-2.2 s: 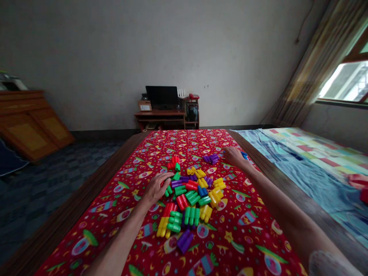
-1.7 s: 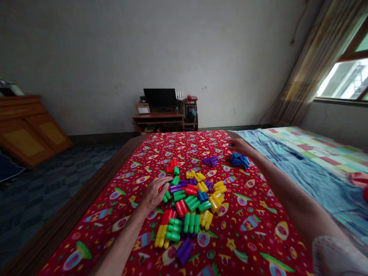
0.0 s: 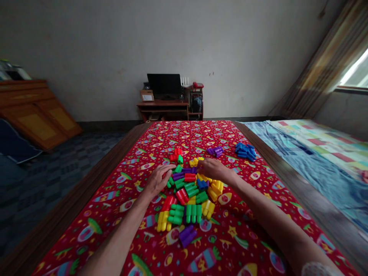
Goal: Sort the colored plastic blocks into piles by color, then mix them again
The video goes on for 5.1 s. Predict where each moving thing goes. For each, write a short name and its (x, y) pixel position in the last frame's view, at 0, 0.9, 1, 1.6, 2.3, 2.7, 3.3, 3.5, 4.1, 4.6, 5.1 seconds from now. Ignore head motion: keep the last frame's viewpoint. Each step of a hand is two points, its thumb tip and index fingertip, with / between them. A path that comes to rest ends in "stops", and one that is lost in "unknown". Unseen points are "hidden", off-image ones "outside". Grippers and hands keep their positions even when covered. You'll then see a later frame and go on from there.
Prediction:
purple plastic block: (201, 169) (218, 155) stops
purple plastic block: (194, 170) (194, 170) (194, 170) (200, 173) (210, 151) (210, 153) (210, 153) (210, 153) hidden hidden hidden
purple plastic block: (187, 170) (187, 170) (187, 170) (187, 170) (187, 170) (186, 170) (213, 149) (214, 150) hidden hidden hidden
purple plastic block: (178, 176) (178, 176) (178, 176) (178, 176) (178, 176) (178, 176) (178, 176) (178, 176) (214, 144) (213, 147) (211, 149)
blue plastic block: (202, 183) (202, 183) (202, 183) (202, 183) (202, 183) (202, 183) (202, 183) (202, 183) (202, 183) (202, 183) (195, 171)
right hand: (200, 170)/(200, 169) (219, 151)/(218, 152) (212, 154)/(210, 155) (202, 176)/(193, 175) (204, 153)/(200, 153) (188, 173)/(182, 171) (212, 144)/(209, 145) (188, 165)/(185, 165) (212, 148)/(209, 144) (205, 153)/(202, 155) (203, 175)/(198, 169)

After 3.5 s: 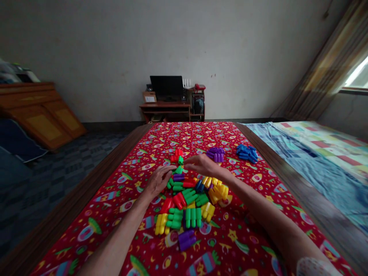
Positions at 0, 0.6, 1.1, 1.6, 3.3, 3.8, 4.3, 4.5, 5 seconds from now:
purple plastic block: (179, 178) (215, 146) (214, 148) (212, 151) hidden hidden hidden hidden hidden
blue plastic block: (200, 186) (200, 186) (200, 186) (196, 172) (242, 150) hidden hidden hidden hidden
purple plastic block: (187, 240) (187, 240) (187, 240) (187, 240) (184, 189) (186, 173) (218, 152) (216, 154) (220, 156)
purple plastic block: hidden hidden hidden hidden (181, 203) (181, 203) (191, 206) (191, 195) (187, 169)
left hand: (172, 172)/(177, 171) (172, 172)/(177, 171) (172, 173)/(176, 171) (172, 172)/(177, 171) (183, 193)/(190, 181) (184, 176)/(183, 174) (189, 217)/(195, 200) (191, 196)/(196, 190) (183, 168)/(180, 168)
right hand: (188, 166)/(185, 167) (213, 149)/(210, 145) (205, 154)/(203, 156) (203, 177)/(199, 170) (226, 156)/(228, 156) (203, 165)/(203, 166) (222, 147)/(218, 148) (220, 150)/(217, 152) (193, 168)/(187, 165)

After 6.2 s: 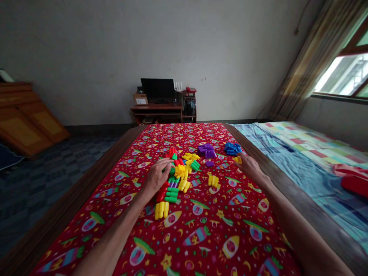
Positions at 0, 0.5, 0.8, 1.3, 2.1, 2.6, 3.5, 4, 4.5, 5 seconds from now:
purple plastic block: (209, 163) (209, 163) (209, 163) (209, 163) (209, 163) (209, 155) stops
green plastic block: (195, 166) (195, 166) (195, 166) (195, 166) (237, 169) stops
yellow plastic block: (237, 159) (246, 165) stops
yellow plastic block: (213, 181) (213, 181) (221, 171) (243, 170) stops
yellow plastic block: hidden hidden hidden hidden hidden (192, 157) (192, 157) (192, 157) (192, 157) (185, 170)
left hand: (171, 164)/(174, 169) (153, 167)/(157, 165) (154, 168)/(159, 165) (155, 168)/(159, 164) (155, 168)/(159, 165) (154, 168)/(160, 165) (155, 167)/(160, 165) (151, 164)/(154, 160) (151, 164)/(155, 160) (152, 165)/(158, 164)
right hand: (235, 164)/(235, 159) (215, 183)/(211, 175) (223, 178)/(217, 175) (204, 168)/(200, 164) (240, 163)/(237, 167) (210, 164)/(206, 165) (193, 153)/(192, 155) (167, 153)/(166, 151) (170, 154)/(175, 161) (186, 173)/(184, 172)

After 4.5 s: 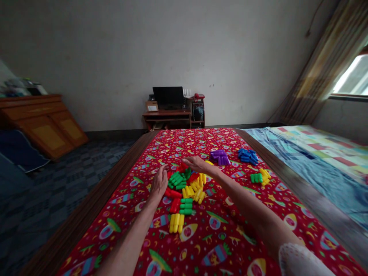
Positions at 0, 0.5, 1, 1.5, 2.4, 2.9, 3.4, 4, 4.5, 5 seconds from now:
green plastic block: (256, 178) (256, 178) (256, 178) (256, 178) (207, 194) (212, 202) stops
yellow plastic block: (208, 163) (201, 178) (250, 164) (258, 169) (257, 170) (257, 170) hidden hidden hidden hidden
yellow plastic block: hidden (198, 180) (198, 180) (198, 180) (198, 180) (200, 179) (259, 173) (238, 166) (232, 158) (263, 173)
yellow plastic block: hidden hidden (194, 191) (194, 191) (194, 191) (194, 191) (194, 191) (194, 191) (210, 188) (213, 189)
left hand: (165, 170)/(169, 166) (167, 171)/(171, 170) (168, 171)/(172, 172) (168, 172)/(171, 172) (168, 173)/(172, 172) (168, 173)/(173, 172) (168, 173)/(172, 173) (177, 169)/(181, 166) (218, 191)/(210, 200) (221, 194)/(215, 197)
right hand: (184, 160)/(188, 167) (200, 181)/(197, 179) (248, 164)/(241, 158) (257, 169)/(251, 168) (219, 191)/(211, 181) (203, 182)/(202, 176) (260, 166)/(258, 168) (243, 160)/(244, 166) (238, 156)/(235, 163) unknown

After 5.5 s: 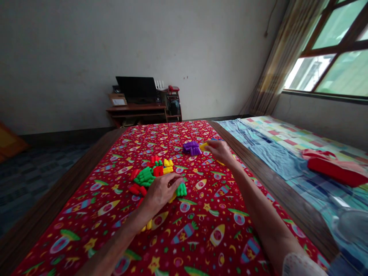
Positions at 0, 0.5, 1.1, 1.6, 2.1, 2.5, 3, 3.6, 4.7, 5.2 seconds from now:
yellow plastic block: (204, 146) (229, 156) (222, 157) (222, 158) hidden hidden hidden hidden hidden hidden
yellow plastic block: hidden (165, 184) (165, 184) (164, 184) (191, 159) (225, 158) (225, 158) hidden hidden hidden
yellow plastic block: (172, 197) (172, 197) (172, 197) (172, 197) (172, 197) (172, 197) (196, 173) (219, 151) (225, 157) hidden
left hand: (182, 179)/(182, 182) (153, 164)/(155, 167) (147, 163)/(150, 165) (128, 169)/(133, 168) (129, 172)/(135, 171) stops
right hand: (206, 150)/(204, 153) (224, 150)/(226, 155) (219, 153)/(218, 154) (165, 189)/(162, 188) (191, 161)/(186, 161) (225, 152)/(223, 151) unknown

